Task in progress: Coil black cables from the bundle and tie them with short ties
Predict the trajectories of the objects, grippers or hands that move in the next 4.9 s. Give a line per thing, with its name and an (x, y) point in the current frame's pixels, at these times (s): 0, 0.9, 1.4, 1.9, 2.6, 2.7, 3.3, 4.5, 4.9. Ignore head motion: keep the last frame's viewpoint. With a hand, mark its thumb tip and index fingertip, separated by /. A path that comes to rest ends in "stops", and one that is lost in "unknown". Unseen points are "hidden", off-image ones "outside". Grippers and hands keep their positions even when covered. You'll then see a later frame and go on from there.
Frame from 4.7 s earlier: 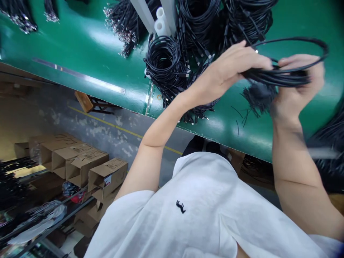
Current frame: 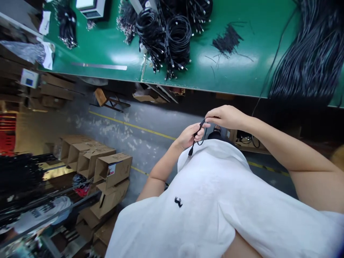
black cable: (201, 130) (208, 124) (200, 119) (160, 100) (206, 115) (203, 118) (183, 114) (193, 114) (206, 115)
left hand: (203, 124)/(208, 127) (211, 120)/(214, 125) (192, 111)/(195, 114) (137, 98)/(138, 100) (204, 116)/(205, 124) (202, 116)/(202, 124) (165, 106)/(171, 103) (172, 102)/(179, 101) (217, 120)/(216, 125)
right hand: (205, 120)/(205, 122) (218, 116)/(218, 121) (247, 92)/(243, 95) (285, 95)/(278, 102) (212, 103)/(212, 111) (212, 102)/(212, 110) (273, 95)/(268, 95) (269, 97)/(270, 99) (216, 123)/(217, 126)

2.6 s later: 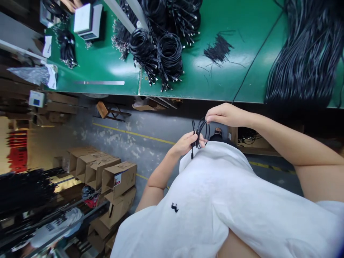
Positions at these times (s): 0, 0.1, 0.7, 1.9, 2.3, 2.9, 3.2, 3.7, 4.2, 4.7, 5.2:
black cable: (201, 132) (199, 134) (181, 128) (190, 128) (202, 131) (182, 130) (210, 141) (184, 138) (184, 138) (198, 155) (199, 173)
left hand: (199, 133)/(201, 139) (197, 132)/(199, 140) (161, 125)/(166, 122) (168, 121)/(174, 120) (212, 136)/(212, 139) (183, 126)/(186, 127) (206, 145)/(208, 148) (171, 131)/(177, 127) (196, 137)/(198, 138) (204, 161)/(205, 161) (209, 184)/(202, 186)
right hand: (205, 122)/(207, 126) (206, 120)/(207, 125) (268, 101)/(263, 102) (265, 104)/(266, 105) (212, 139)/(214, 140) (226, 151)/(230, 151) (220, 125)/(222, 128) (248, 118)/(248, 113) (227, 149)/(228, 147) (220, 152)/(214, 139) (194, 170)/(187, 166)

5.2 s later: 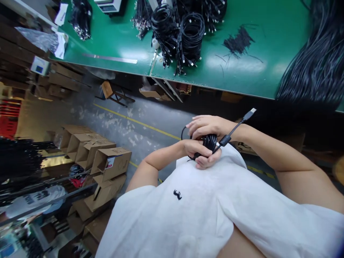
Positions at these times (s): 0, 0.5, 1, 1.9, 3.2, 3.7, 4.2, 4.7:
black cable: (209, 143) (194, 117) (194, 119) (205, 90) (219, 60) (204, 68) (202, 86) (202, 78)
left hand: (219, 152)/(210, 155) (185, 112)/(188, 116) (184, 115)/(185, 125) (196, 83)/(198, 92) (216, 59)/(214, 65) (206, 71)/(207, 69) (208, 71)/(203, 81) (200, 75)/(204, 64)
right hand: (203, 139)/(196, 137) (201, 108)/(203, 116) (198, 111)/(193, 105) (210, 84)/(211, 92) (216, 64)/(216, 69) (206, 67)/(203, 75) (202, 77)/(206, 79) (201, 71)/(203, 72)

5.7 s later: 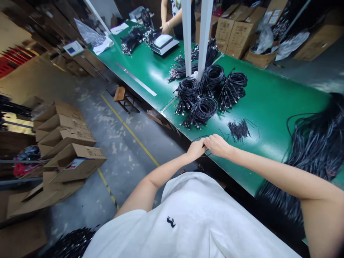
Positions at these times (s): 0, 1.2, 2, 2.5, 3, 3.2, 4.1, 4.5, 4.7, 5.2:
black cable: (205, 145) (226, 146) (212, 77) (191, 85) (189, 84) (189, 84) hidden hidden hidden hidden
left hand: (209, 149)/(210, 142) (224, 142)/(224, 145) (194, 70)/(204, 73) (186, 82)/(187, 81) (172, 93)/(172, 89) (179, 126)/(179, 123) (226, 203)/(227, 202) (227, 210)/(227, 209) (220, 213)/(221, 211) (208, 210)/(208, 208)
right hand: (209, 146)/(208, 146) (226, 152)/(223, 148) (212, 123)/(215, 114) (200, 156)/(198, 156) (212, 177)/(212, 177) (225, 196)/(225, 198) (264, 210)/(262, 211) (280, 206)/(273, 204) (289, 180)/(287, 179) (286, 172)/(289, 173)

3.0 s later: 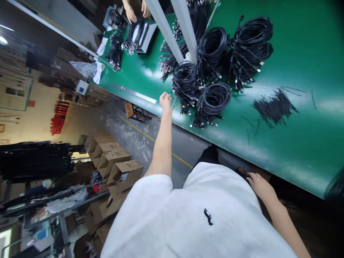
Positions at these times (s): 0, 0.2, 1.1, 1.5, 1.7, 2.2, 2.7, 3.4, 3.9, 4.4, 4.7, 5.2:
black cable: hidden hidden hidden hidden hidden hidden outside hidden outside (255, 217) (235, 200) (241, 241)
left hand: (169, 95)/(167, 91) (190, 130)/(189, 126) (276, 209)/(277, 207) (279, 219)/(279, 216) (271, 222)/(271, 218) (253, 219)/(251, 215) (247, 217)/(249, 213) outside (246, 229)/(242, 229) (235, 223)/(234, 215) (179, 183)/(185, 179) (238, 256)/(244, 249)
right hand: (249, 177)/(247, 175) (273, 196)/(273, 196) outside/(342, 213) outside outside outside outside unknown

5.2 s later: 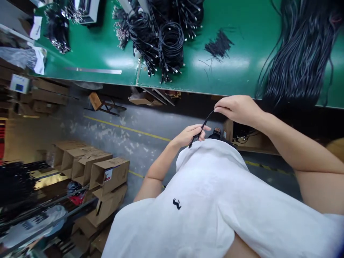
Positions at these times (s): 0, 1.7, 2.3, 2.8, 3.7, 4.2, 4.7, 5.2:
black cable: (205, 123) (176, 105) (219, 119) (213, 124) (175, 116) (221, 124) (191, 126) (215, 122)
left hand: (203, 128)/(209, 131) (166, 105)/(168, 105) (215, 114)/(219, 120) (203, 115)/(208, 120) (161, 106)/(166, 105) (217, 120)/(216, 129) (173, 117)/(180, 118) (220, 127)/(220, 132)
right hand: (215, 109)/(214, 111) (263, 111)/(262, 111) (241, 94)/(235, 102) (238, 89)/(234, 96) (256, 122)/(248, 123) (237, 81)/(229, 91) (258, 106)/(257, 109) (227, 119)/(226, 125)

